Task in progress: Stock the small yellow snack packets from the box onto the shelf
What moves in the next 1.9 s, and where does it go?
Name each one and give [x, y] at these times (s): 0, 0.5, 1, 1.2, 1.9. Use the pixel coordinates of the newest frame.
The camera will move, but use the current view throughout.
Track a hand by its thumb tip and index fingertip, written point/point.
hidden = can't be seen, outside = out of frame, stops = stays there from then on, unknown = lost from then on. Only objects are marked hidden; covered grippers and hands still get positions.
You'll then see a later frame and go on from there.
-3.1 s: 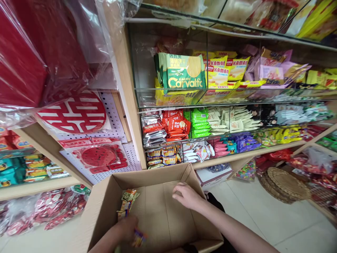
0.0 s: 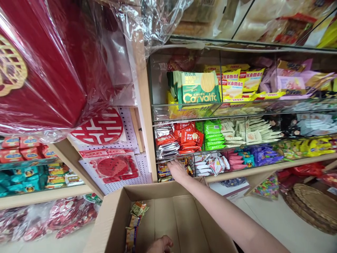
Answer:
small yellow snack packet: hidden hidden [165, 235] [170, 212] [167, 211]
right hand: [170, 167]/[168, 167] [174, 180]/[171, 179] [173, 222]/[172, 214] [173, 196]/[173, 208] [176, 196]/[176, 209]

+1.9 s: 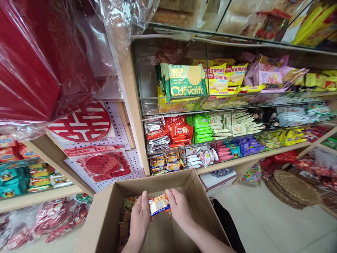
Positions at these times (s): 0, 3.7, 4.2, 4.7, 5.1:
left hand: [148, 191]/[153, 200] [118, 207]/[120, 206] [118, 207]/[120, 206] [114, 208]/[118, 199] [133, 220]/[138, 209]

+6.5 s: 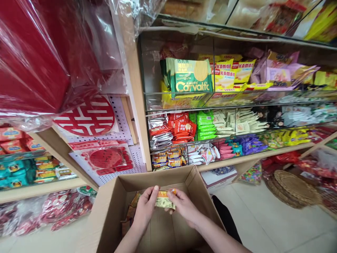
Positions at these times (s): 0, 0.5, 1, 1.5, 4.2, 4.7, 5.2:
small yellow snack packet: [165, 200] [159, 196] [160, 198] [172, 174] hidden hidden hidden
small yellow snack packet: [136, 200] [136, 200] [136, 200] [136, 200] [136, 200] [139, 201] [158, 205]
left hand: [158, 188]/[158, 189] [156, 185]/[156, 179] [158, 186]/[159, 182] [139, 192]/[138, 185] [121, 205]/[124, 190] [138, 208]/[139, 196] [160, 206]/[159, 194]
right hand: [168, 191]/[165, 195] [165, 207]/[160, 200] [164, 201]/[164, 196] [173, 174]/[175, 171] unknown

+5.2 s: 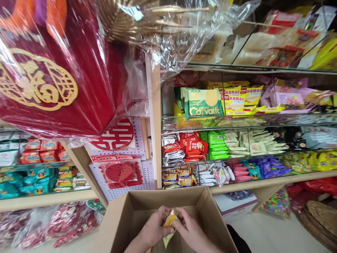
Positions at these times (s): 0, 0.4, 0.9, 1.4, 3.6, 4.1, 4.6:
small yellow snack packet: [169, 227] [177, 211] [175, 209] [175, 213] hidden hidden hidden
left hand: [171, 228]/[170, 214] [170, 206]/[173, 207] [165, 202]/[168, 202] [167, 205]/[165, 195] [132, 224]/[131, 218] [139, 224]/[144, 208] unknown

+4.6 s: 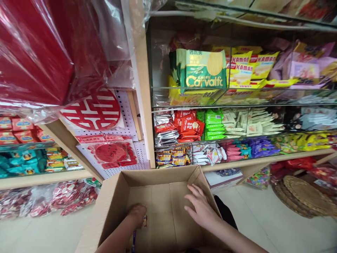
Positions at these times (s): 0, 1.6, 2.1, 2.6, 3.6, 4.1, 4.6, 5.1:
small yellow snack packet: [132, 241] hidden hidden [146, 227] [160, 204] [159, 207] [166, 203] [160, 206]
right hand: [187, 206]/[184, 199] [174, 151]/[175, 148] [164, 142]/[165, 139] [161, 140]/[161, 138] [165, 202]/[166, 203] [160, 205]/[159, 200] [170, 206]/[164, 197] [162, 207]/[163, 202]

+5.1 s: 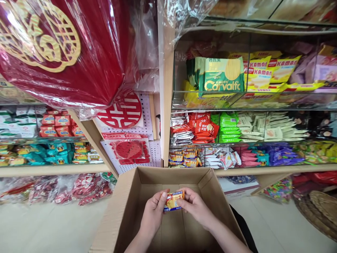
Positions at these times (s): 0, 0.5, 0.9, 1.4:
small yellow snack packet: [173, 201] [191, 157] hidden hidden
left hand: [167, 194]/[171, 192] [131, 200]/[126, 186] [133, 201]/[127, 188] [134, 205]/[127, 189]
right hand: [177, 201]/[176, 197] [192, 159]/[193, 155] [182, 149]/[181, 150] [175, 146]/[174, 145]

